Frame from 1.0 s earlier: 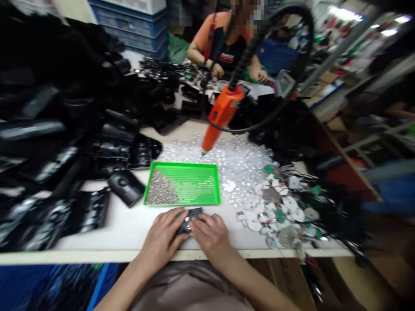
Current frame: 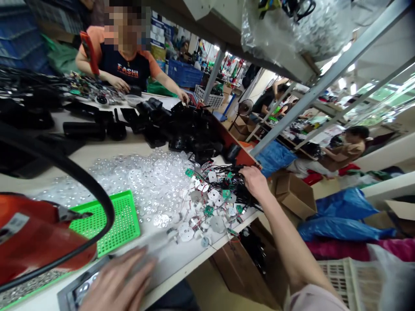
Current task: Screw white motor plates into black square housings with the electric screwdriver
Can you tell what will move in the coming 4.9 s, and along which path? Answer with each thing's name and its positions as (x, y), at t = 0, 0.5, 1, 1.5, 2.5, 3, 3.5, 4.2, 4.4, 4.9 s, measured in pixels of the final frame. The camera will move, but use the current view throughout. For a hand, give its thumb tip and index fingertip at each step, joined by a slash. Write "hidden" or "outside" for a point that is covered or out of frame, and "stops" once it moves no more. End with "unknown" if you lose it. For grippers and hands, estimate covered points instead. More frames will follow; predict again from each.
white motor plate with circuit board and black cable: (235, 180) (239, 171) (239, 170) (228, 173) (228, 171) (228, 173) (247, 171) (254, 150) (258, 145) (248, 142)
right hand: (245, 176)/(238, 173) (250, 163)/(241, 158) (256, 154)/(246, 142) (232, 162)/(226, 156) (232, 164)/(227, 161) (242, 156)/(234, 151) (275, 146)/(270, 139) (277, 110)/(277, 106) (277, 95)/(276, 89) (262, 95)/(259, 93)

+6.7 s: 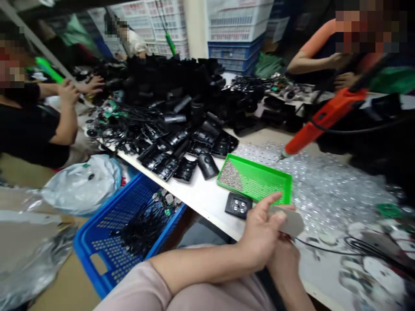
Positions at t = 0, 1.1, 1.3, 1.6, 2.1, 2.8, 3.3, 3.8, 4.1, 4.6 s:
white motor plate with circuit board and black cable: (293, 226) (268, 228) (264, 221) (264, 219) (249, 217) (240, 222) (238, 203) stops
left hand: (293, 213)/(282, 194) (272, 218)/(274, 217) (267, 212)/(268, 213) (260, 208)/(261, 208) (254, 215)/(255, 213) (243, 218)/(252, 218) (234, 214)/(237, 192) (237, 216)/(239, 192) (236, 208)/(241, 194) (237, 207)/(241, 194)
right hand: (267, 234)/(263, 242) (288, 249)/(266, 233) (283, 242)/(263, 230) (267, 226)/(264, 212) (265, 229)/(248, 214) (243, 233)/(237, 220) (239, 208)/(238, 197) (241, 209)/(237, 196) (245, 207)/(239, 195) (246, 205)/(237, 196)

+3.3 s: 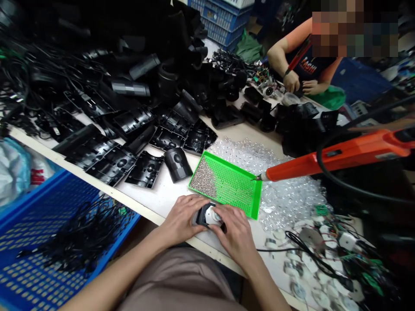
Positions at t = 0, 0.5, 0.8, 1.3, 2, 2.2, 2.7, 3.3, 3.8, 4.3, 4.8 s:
orange electric screwdriver: (340, 155) (340, 155) (340, 155) (340, 155) (340, 155) (340, 155) (340, 155) (340, 155) (351, 164) (359, 205) (318, 196)
left hand: (207, 228)/(212, 201) (210, 231)/(214, 202) (209, 220)/(215, 204) (210, 219)/(215, 204) (215, 219)/(218, 201) (216, 216)/(219, 205) (216, 216)/(217, 207) (214, 216)/(217, 207) (213, 218)/(217, 202) (216, 218)/(219, 209) (217, 219)/(216, 208)
right hand: (213, 223)/(213, 210) (215, 224)/(212, 209) (220, 222)/(215, 208) (221, 220)/(213, 209) (219, 220)/(214, 206) (232, 227)/(225, 210) (216, 235)/(212, 241) (237, 232)/(235, 225) (286, 168)/(316, 147) (283, 197)/(296, 175) (291, 205)/(278, 180)

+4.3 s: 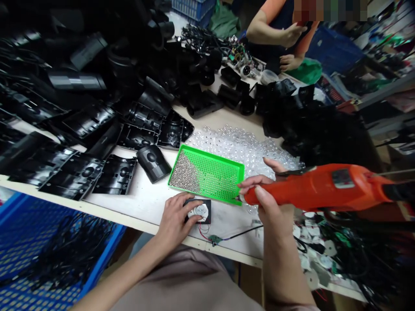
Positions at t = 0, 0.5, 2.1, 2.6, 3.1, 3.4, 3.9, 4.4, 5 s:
orange electric screwdriver: (318, 190) (283, 187) hidden (301, 210) (256, 184) (296, 191) (260, 212) (260, 234) (251, 183)
right hand: (255, 186)/(267, 161) (261, 194)/(251, 168) unknown

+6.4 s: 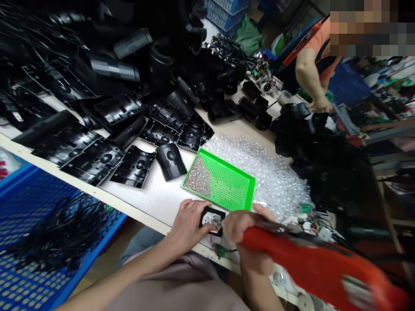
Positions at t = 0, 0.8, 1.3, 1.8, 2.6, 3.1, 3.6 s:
orange electric screwdriver: hidden (276, 199) (292, 237) (277, 248) (283, 262) hidden hidden
left hand: (211, 222)/(212, 205) (210, 232)/(211, 207) (210, 231)/(211, 208) (210, 232)/(211, 209) (210, 232)/(210, 208) (209, 235)/(210, 209) (210, 235)/(211, 206)

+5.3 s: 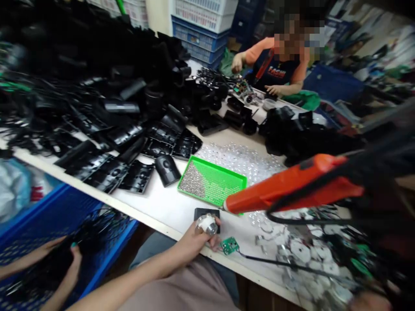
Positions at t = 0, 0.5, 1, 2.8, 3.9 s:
white motor plate with circuit board and black cable: (209, 225) (141, 250) (47, 235) hidden (117, 234)
clear round plastic lens: hidden hidden hidden (252, 163) (211, 234)
left hand: (219, 227)/(222, 225) (135, 214)/(145, 214) (15, 251)/(66, 234) (158, 209)/(162, 202) (211, 231)/(213, 224)

